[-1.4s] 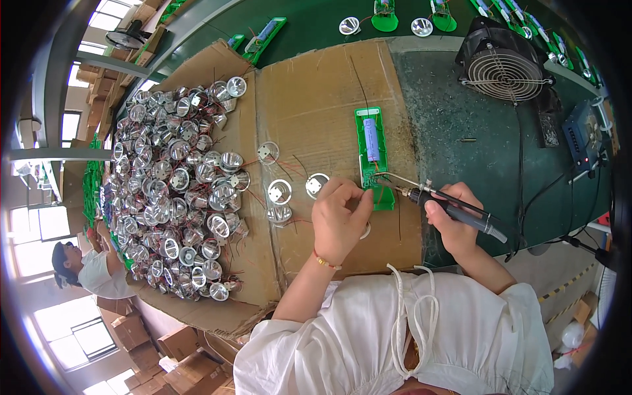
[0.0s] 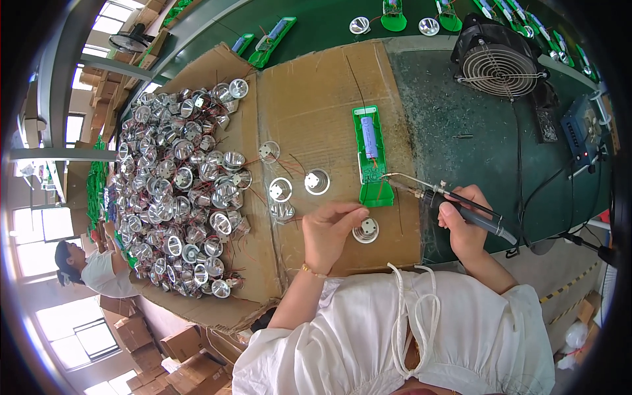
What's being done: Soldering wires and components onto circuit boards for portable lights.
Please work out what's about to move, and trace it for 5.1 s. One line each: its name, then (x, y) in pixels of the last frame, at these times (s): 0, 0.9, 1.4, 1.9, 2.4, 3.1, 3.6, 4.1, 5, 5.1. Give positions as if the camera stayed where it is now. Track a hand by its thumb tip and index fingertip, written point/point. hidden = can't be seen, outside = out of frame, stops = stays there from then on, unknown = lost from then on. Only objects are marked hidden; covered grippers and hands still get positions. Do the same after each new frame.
soldering iron with solder feeder: (460, 209) (453, 208) (462, 215) (477, 196) (467, 197) (468, 195) (471, 199) (461, 215) (440, 208) (442, 207)
green light housing with battery and circuit board: (372, 156) (372, 156) (371, 157) (381, 121) (365, 16) stops
green light housing with battery and circuit board: (272, 41) (272, 41) (272, 41) (272, 41) (291, 29) (364, 161) stops
silver LED reflector with wires: (365, 230) (365, 230) (365, 230) (373, 195) (339, 42) stops
silver LED reflector with wires: (316, 182) (316, 182) (316, 182) (316, 182) (316, 182) hidden hidden (339, 233) hidden hidden
left hand: (360, 211)/(357, 205) (369, 188)/(361, 171) (369, 187)/(360, 172) (368, 160)/(364, 165) (288, 56)/(273, 45) (320, 183)/(302, 187) (341, 236)/(324, 241) (347, 204)/(344, 202) (356, 193)/(353, 198) (357, 192)/(353, 199)
right hand: (444, 204)/(449, 199) (431, 204)/(440, 202) (444, 205)/(452, 200) (463, 184)/(468, 182) (447, 189)/(456, 189) (453, 183)/(457, 182) (455, 190)/(460, 186) (439, 209)/(445, 202) (418, 202)/(428, 200) (419, 200)/(427, 198)

